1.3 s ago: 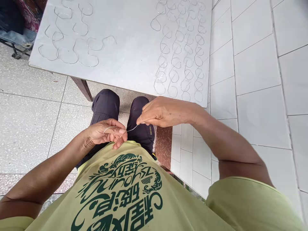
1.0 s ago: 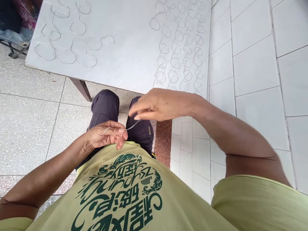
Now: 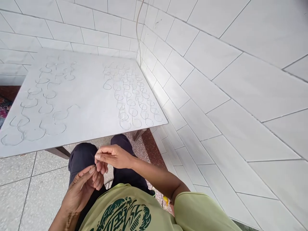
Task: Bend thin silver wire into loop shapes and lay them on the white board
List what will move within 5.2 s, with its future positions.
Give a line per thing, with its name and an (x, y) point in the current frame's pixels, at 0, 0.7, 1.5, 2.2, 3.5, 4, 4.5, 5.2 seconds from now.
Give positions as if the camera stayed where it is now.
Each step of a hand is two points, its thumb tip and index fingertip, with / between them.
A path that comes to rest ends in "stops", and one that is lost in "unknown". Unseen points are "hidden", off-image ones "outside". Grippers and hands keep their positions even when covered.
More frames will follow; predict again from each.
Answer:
thin silver wire: (100, 172) (104, 175) (87, 153) (79, 145) (117, 153) (120, 158) (124, 160) (123, 160)
left hand: (95, 168)/(94, 181) (102, 174)/(107, 180) (91, 148)/(90, 160) (76, 148)/(77, 161) (112, 147)/(117, 150) (112, 148)/(110, 162) (114, 152)/(112, 164) (115, 154)/(120, 159)
right hand: (95, 157)/(97, 163) (99, 166)/(104, 172) (150, 122)/(149, 125) (46, 52)/(56, 66) (121, 136)/(120, 143) (127, 143)/(125, 150) (129, 156)/(127, 153) (128, 153)/(126, 153)

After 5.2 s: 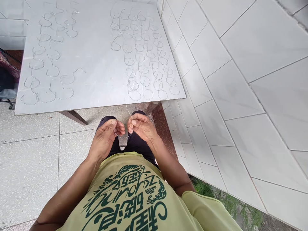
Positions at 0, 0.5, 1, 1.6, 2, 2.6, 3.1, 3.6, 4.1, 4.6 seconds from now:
thin silver wire: (126, 128) (124, 132) (123, 133) (122, 135) (123, 132) (117, 138) (113, 135) (116, 132) (120, 132) (122, 138)
left hand: (117, 121)/(123, 126) (118, 121)/(122, 119) (116, 121)/(120, 121) (115, 121)/(119, 122) (116, 125)/(120, 123) (113, 125)/(118, 127) (107, 125)/(112, 126) (113, 128)/(115, 129) (121, 133)/(122, 133) (122, 138)/(125, 137)
right hand: (132, 122)/(131, 122) (127, 126)/(125, 127) (125, 127)/(123, 128) (125, 127)/(123, 129) (126, 124)/(125, 126) (121, 135)/(121, 134) (118, 142)/(117, 133) (124, 133)/(124, 137) (123, 131)/(124, 135) (122, 134)/(124, 139)

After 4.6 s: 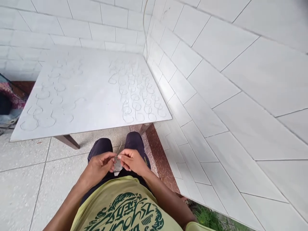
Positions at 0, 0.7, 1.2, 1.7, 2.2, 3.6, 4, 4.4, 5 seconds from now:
thin silver wire: (117, 160) (119, 168) (120, 167) (119, 169) (120, 162) (122, 166) (118, 161) stops
left hand: (118, 160)/(121, 159) (120, 166)/(119, 169) (121, 167)/(118, 172) (119, 170)/(118, 173) (120, 163)/(118, 168) (122, 164)/(120, 169) (117, 155)/(116, 158) (117, 158)/(116, 153) (118, 158)/(118, 153)
right hand: (118, 156)/(120, 161) (121, 159)/(117, 157) (121, 154)/(118, 154) (120, 157)/(115, 154) (118, 158)/(117, 158) (126, 148)/(124, 155) (123, 157)/(123, 165) (125, 154)/(121, 159) (124, 154)/(120, 159)

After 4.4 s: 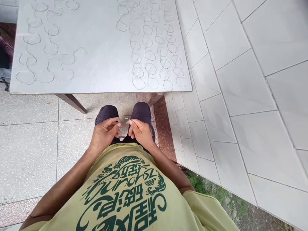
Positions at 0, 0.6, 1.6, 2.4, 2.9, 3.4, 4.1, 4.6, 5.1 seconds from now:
thin silver wire: (123, 126) (123, 125) (125, 128) (122, 121) (118, 122) (105, 58) (114, 42) (119, 34) (119, 34)
left hand: (122, 124)/(121, 119) (123, 124)/(123, 120) (121, 128)/(126, 129) (121, 124)/(120, 120) (117, 119)/(116, 126) (109, 51)/(104, 54) unknown
right hand: (130, 122)/(126, 126) (129, 121)/(125, 126) (124, 126)/(131, 134) (128, 119)/(125, 124) (126, 115)/(122, 122) (134, 118)/(131, 124) (135, 118)/(132, 124) (135, 119)/(132, 124) (133, 121)/(131, 125)

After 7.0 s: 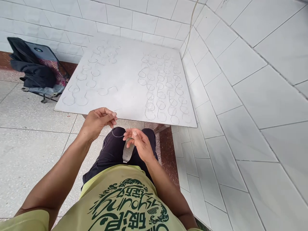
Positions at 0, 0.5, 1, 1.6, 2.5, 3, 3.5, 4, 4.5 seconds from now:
thin silver wire: (117, 129) (126, 136) (125, 142) (126, 138) (128, 136) (129, 140) (132, 152) (131, 148) (130, 146)
left hand: (118, 114)/(113, 117) (122, 128)/(125, 127) (124, 133)/(125, 137) (123, 137)/(124, 141) (127, 139)/(129, 137) (129, 142)/(128, 141) (134, 152)/(134, 155) (133, 153)/(131, 156) (130, 148)/(129, 151)
right hand: (134, 132)/(126, 132) (133, 133)/(130, 139) (132, 139)/(133, 149) (133, 141)/(135, 150) (135, 140)/(135, 149) (134, 146)/(138, 156) (140, 141)/(135, 145) (138, 138)/(135, 143) (137, 139)/(135, 140)

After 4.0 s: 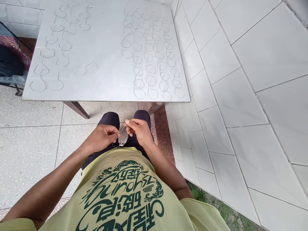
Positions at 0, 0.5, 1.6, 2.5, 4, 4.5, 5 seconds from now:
left hand: (123, 136)/(121, 139) (120, 132)/(120, 135) (120, 127)/(121, 130) (122, 128)/(121, 131) (121, 124)/(124, 127) (124, 132)/(126, 133) (127, 139)/(130, 140)
right hand: (127, 120)/(125, 126) (126, 121)/(124, 123) (126, 132)/(121, 130) (125, 136)/(123, 139) (126, 131)/(128, 136) (129, 127)/(126, 131) (123, 127)/(123, 131)

